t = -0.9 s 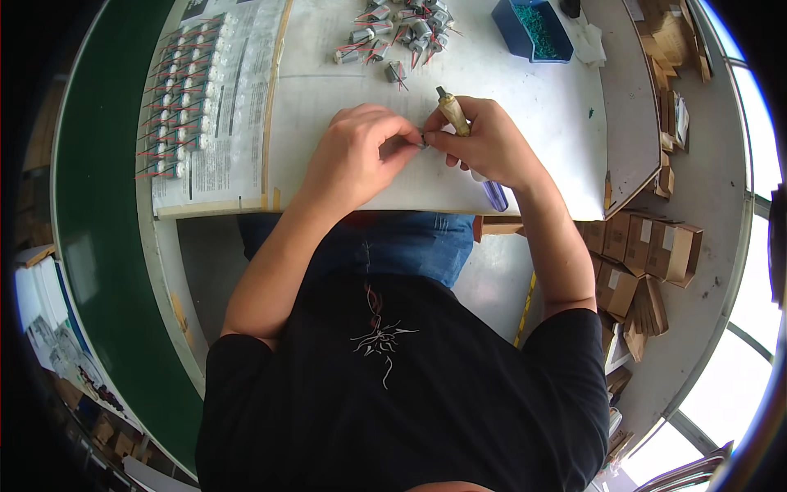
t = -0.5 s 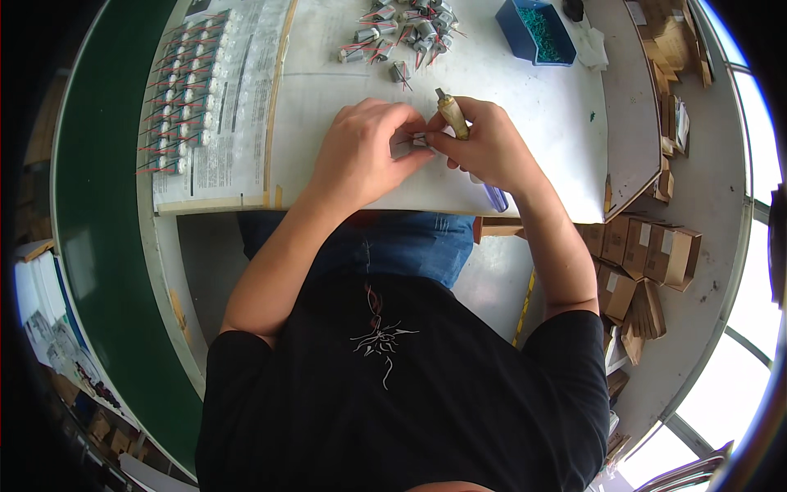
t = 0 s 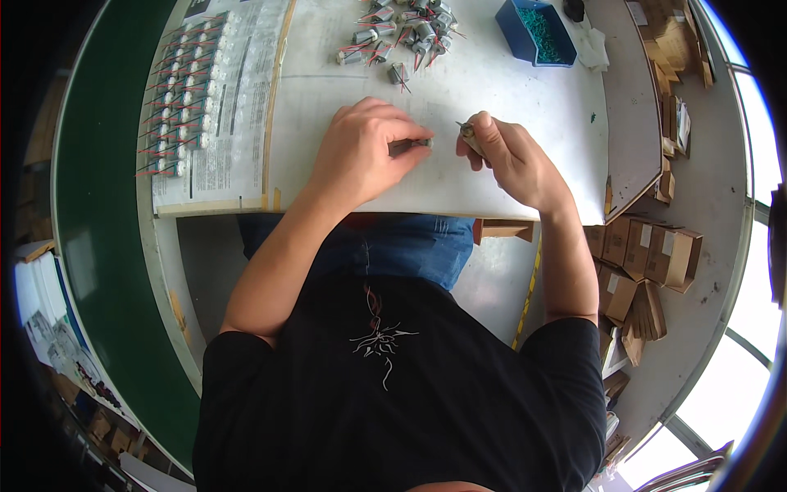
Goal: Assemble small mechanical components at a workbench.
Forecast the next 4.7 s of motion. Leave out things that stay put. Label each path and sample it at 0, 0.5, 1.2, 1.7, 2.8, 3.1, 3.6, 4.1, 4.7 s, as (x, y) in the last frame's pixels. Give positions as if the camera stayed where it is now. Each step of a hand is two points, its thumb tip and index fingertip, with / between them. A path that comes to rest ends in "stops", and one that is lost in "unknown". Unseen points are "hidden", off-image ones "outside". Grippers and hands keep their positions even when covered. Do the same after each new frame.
screwdriver-like tool with taped shaft and purple handle: (475, 141) (483, 153) (486, 155) (488, 147) (462, 159) (472, 165) (471, 165) (473, 164) (483, 159)
small gray motor with wires: (418, 144) (418, 143) (417, 143) (419, 138) (405, 155) (403, 155) (406, 159) (305, 153) (200, 159)
left hand: (421, 150)/(424, 135) (417, 150)/(420, 131) (418, 149)/(420, 130) (421, 147)/(423, 130) (410, 174)/(419, 143) (401, 164)/(405, 143) (403, 164)/(405, 150) (403, 165)/(404, 156) (199, 167)/(191, 157)
right hand: (457, 125)/(459, 145) (437, 127)/(458, 150) (436, 136)/(462, 159) (440, 129)/(458, 147) (447, 137)/(452, 151) (428, 146)/(438, 151) (423, 142)/(440, 151) (423, 138)/(451, 164) (456, 120)/(462, 150)

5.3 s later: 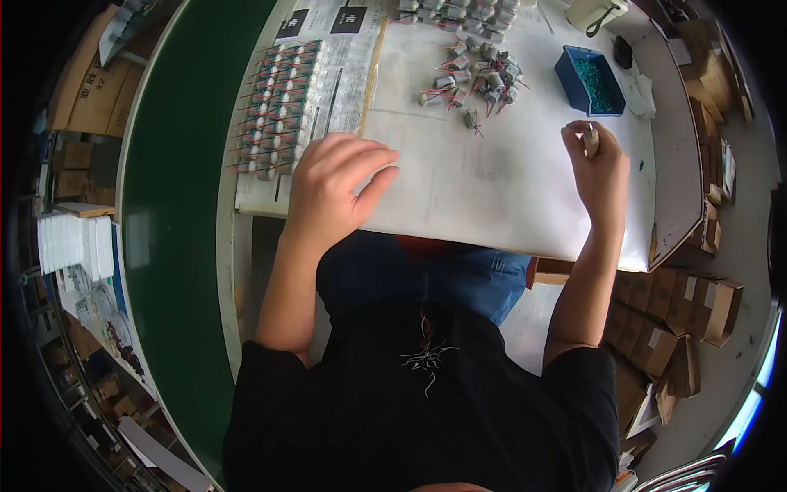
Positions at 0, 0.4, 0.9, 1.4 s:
screwdriver-like tool with taped shaft and purple handle: (592, 144) (574, 86) (599, 75) (520, 171)
small gray motor with wires: (471, 118) (458, 118) (474, 174) (488, 189)
left hand: (387, 169)/(384, 156) (461, 145)/(453, 129) (467, 184)/(474, 168) (482, 184)/(487, 180)
right hand: (563, 125)/(572, 132) (575, 94)/(576, 91) (581, 71)/(594, 83) (485, 170)/(493, 166)

